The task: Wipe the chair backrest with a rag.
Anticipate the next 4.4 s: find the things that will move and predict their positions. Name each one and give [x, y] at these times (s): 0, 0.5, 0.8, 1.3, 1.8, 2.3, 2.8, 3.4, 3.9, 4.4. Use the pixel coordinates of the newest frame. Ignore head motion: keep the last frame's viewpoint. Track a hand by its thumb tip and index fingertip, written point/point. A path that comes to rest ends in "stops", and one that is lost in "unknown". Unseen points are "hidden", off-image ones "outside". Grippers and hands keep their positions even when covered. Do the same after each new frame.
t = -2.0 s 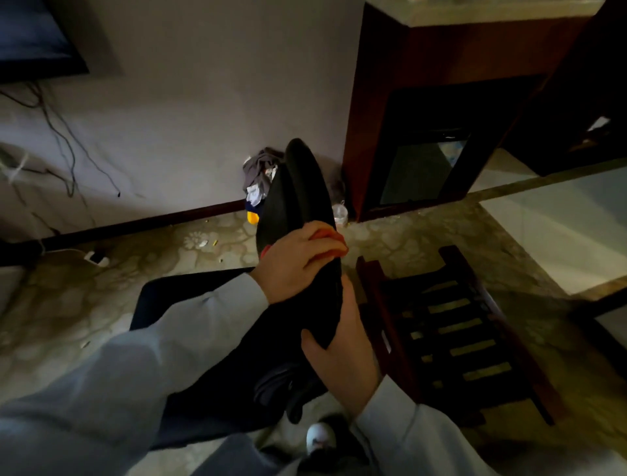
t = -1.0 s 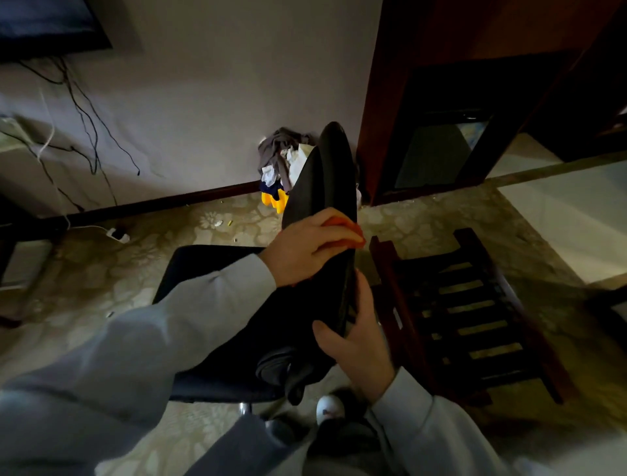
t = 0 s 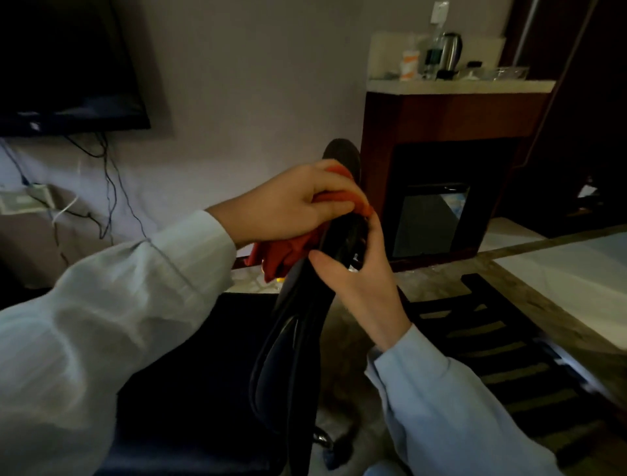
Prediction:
red rag: [306, 231] [307, 221] [298, 252] [315, 209] [323, 242] [280, 282] [252, 398] [263, 355] [239, 408] [265, 377]
black swivel office chair: [279, 339] [275, 352] [263, 361] [260, 366] [263, 366] [260, 381] [238, 369] [235, 364] [244, 365] [229, 386]
left hand: [351, 203]/[373, 205] [348, 180]/[366, 178] [335, 229]/[365, 219] [351, 197]/[375, 182] [339, 272]/[354, 267] [289, 273]/[309, 245] [270, 395]/[281, 370] [277, 348]/[279, 321] [245, 387]/[248, 368] [285, 378]/[294, 354]
right hand: [307, 252]/[345, 197] [297, 288]/[351, 212] [299, 287]/[352, 213] [299, 319]/[350, 238] [294, 318]/[344, 239] [302, 334]/[336, 245] [294, 350]/[333, 266] [287, 361]/[320, 290] [287, 366]/[319, 294] [279, 379]/[305, 310]

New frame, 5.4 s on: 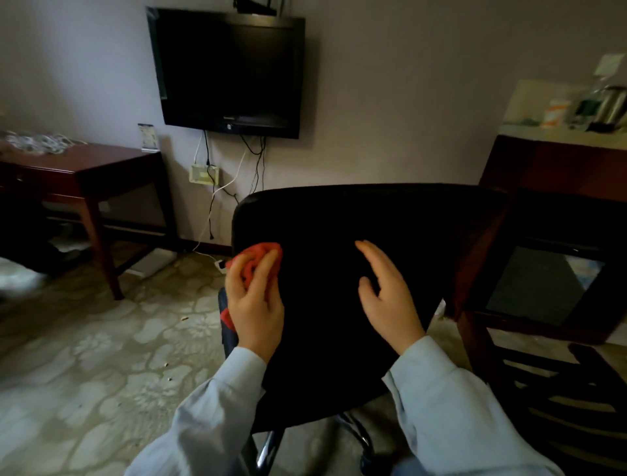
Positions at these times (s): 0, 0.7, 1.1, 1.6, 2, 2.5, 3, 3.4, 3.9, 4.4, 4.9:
red rag: [252, 270] [360, 254] [241, 240] [226, 213] [313, 227] [247, 196] [310, 220] [285, 197] [349, 231] [298, 234] [335, 269]
black swivel office chair: [328, 299] [326, 287] [335, 290] [323, 289] [288, 289] [304, 296] [287, 297] [293, 294] [290, 301] [288, 302] [286, 290]
left hand: [272, 265]/[271, 248] [375, 257]/[395, 233] [261, 224]/[243, 201] [244, 203]/[223, 178] [340, 223]/[340, 194] [259, 187]/[225, 167] [333, 210]/[324, 183] [304, 190]/[295, 163] [380, 227]/[383, 201] [318, 232]/[312, 204] [356, 263]/[348, 241]
right hand: [361, 275]/[355, 238] [412, 240]/[421, 194] [418, 208]/[430, 180] [370, 205]/[383, 182] [373, 213]/[337, 172] [408, 222]/[403, 191] [384, 227]/[371, 186] [405, 259]/[408, 218] [399, 266]/[406, 225] [402, 278]/[407, 234] [395, 293]/[417, 235]

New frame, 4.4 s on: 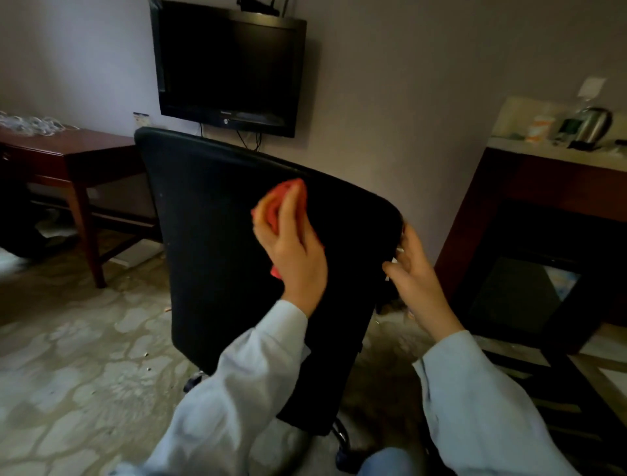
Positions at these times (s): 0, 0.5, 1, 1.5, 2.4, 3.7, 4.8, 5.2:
red rag: [282, 211] [317, 251] [274, 245] [202, 226] [168, 238] [166, 244] [184, 302] [169, 239]
black swivel office chair: [269, 280] [268, 271] [272, 270] [277, 268] [266, 260] [243, 237] [237, 229] [246, 224]
left hand: [301, 210]/[296, 182] [338, 246]/[331, 224] [283, 242]/[280, 225] [213, 214]/[200, 196] [173, 231]/[154, 220] [173, 234]/[161, 218] [176, 285]/[175, 278] [173, 218]/[165, 207]
right hand: [380, 263]/[386, 218] [374, 278]/[397, 223] [366, 292]/[398, 239] [331, 283]/[390, 249] [296, 300]/[291, 262] [260, 286]/[238, 257] [225, 284]/[217, 261] [224, 285]/[218, 265]

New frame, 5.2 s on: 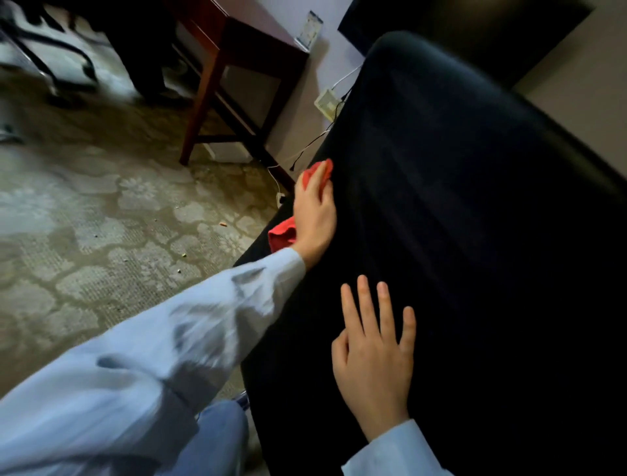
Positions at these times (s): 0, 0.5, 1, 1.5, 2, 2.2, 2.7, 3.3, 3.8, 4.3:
red rag: [304, 201] [357, 353] [349, 212] [487, 374] [466, 295] [439, 264] [417, 320] [472, 304] [472, 203] [376, 234]
black swivel office chair: [431, 270] [443, 300] [464, 351] [463, 374] [482, 389] [495, 414] [495, 443] outside [424, 452] [364, 378]
left hand: [325, 181]/[325, 160] [385, 366]/[402, 335] [387, 189]/[381, 155] [541, 388]/[560, 352] [497, 290]/[508, 251] [476, 258]/[476, 216] [455, 312]/[465, 271] [484, 324]/[516, 274] [481, 243]/[538, 195] [387, 245]/[431, 193]
right hand: [349, 330]/[350, 287] [395, 437]/[389, 397] [529, 463]/[563, 411] outside/[616, 460] outside outside outside outside/[541, 449] [425, 349]/[536, 287] [376, 322]/[430, 279]

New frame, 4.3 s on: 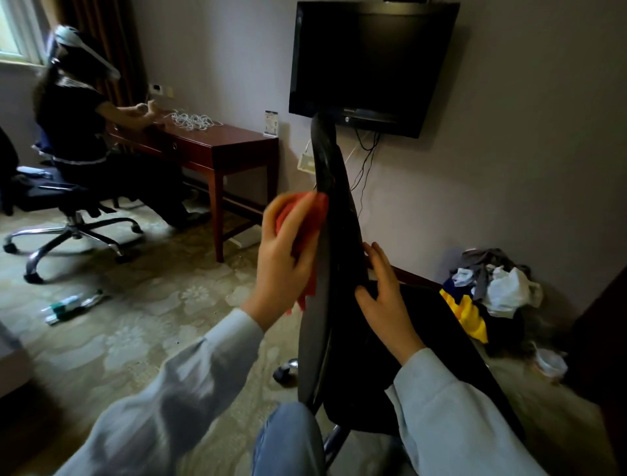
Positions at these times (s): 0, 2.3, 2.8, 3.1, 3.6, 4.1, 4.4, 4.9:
red rag: [302, 228] [309, 288] [290, 304] [307, 293] [308, 402] [306, 387] [312, 363] [294, 381]
black swivel office chair: [358, 319] [354, 309] [347, 308] [347, 298] [341, 308] [333, 305] stops
left hand: [313, 231]/[315, 197] [325, 293]/[331, 277] [302, 304]/[293, 282] [319, 288]/[318, 265] [302, 388]/[284, 375] [298, 375]/[289, 374] [302, 354]/[292, 349] [299, 374]/[284, 363]
right hand: [353, 283]/[364, 240] [336, 303]/[349, 257] [327, 312]/[343, 267] [340, 293]/[323, 288] [331, 317]/[342, 274] [329, 325]/[344, 282] [330, 329]/[344, 284] [333, 313]/[342, 273]

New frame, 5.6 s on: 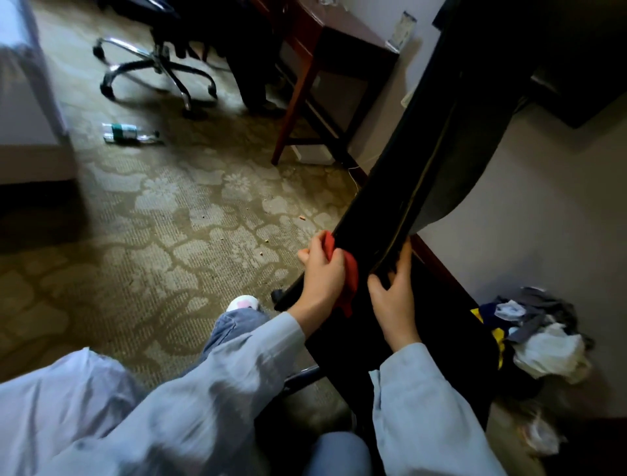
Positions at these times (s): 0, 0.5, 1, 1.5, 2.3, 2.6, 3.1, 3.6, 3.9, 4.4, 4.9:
red rag: [340, 267] [378, 167] [373, 168] [411, 113] [407, 215] [437, 159] [459, 138] [468, 161] [482, 166] [411, 227] [420, 198]
black swivel office chair: [407, 260] [423, 233] [431, 231] [423, 221] [442, 208] [442, 208] [423, 205] [420, 219] [430, 227] [430, 240] [416, 250]
left hand: [336, 248]/[332, 227] [390, 169]/[389, 144] [415, 180]/[430, 172] [428, 104]/[432, 74] [443, 148]/[462, 155] outside outside outside outside [460, 83]/[460, 31] [379, 179]/[394, 165]
right hand: [369, 273]/[402, 232] [388, 249]/[404, 213] [411, 225]/[428, 191] [416, 199]/[434, 166] [425, 161]/[459, 141] [448, 121]/[484, 87] [479, 69]/[517, 57] [453, 113]/[469, 88] [483, 130]/[518, 99] [396, 223]/[420, 197] [417, 173]/[432, 153]

